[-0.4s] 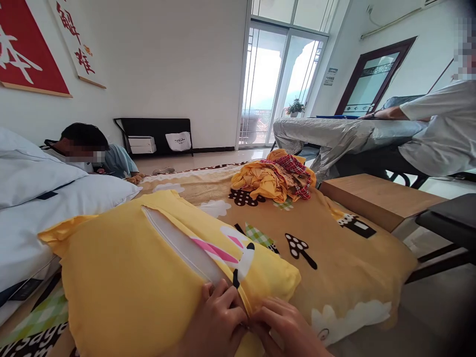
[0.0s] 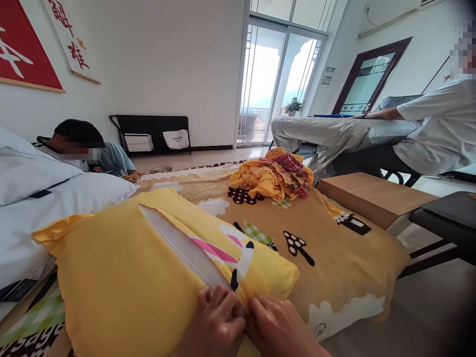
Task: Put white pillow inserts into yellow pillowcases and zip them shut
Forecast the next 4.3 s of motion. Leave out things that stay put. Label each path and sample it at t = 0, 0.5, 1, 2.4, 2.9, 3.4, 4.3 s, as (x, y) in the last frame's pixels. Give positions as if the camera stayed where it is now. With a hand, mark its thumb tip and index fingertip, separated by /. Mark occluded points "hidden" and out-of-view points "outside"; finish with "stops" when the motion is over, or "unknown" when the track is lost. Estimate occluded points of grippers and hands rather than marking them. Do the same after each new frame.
pillow in yellow pillowcase: (158, 272) (159, 274) (162, 272) (172, 276) (170, 274) (209, 269) (209, 270)
left hand: (245, 324)/(236, 332) (243, 308)/(246, 326) (248, 321)/(248, 318) (99, 216)/(98, 226) (14, 222)/(29, 231) (87, 301)/(80, 318) (112, 268)/(121, 249)

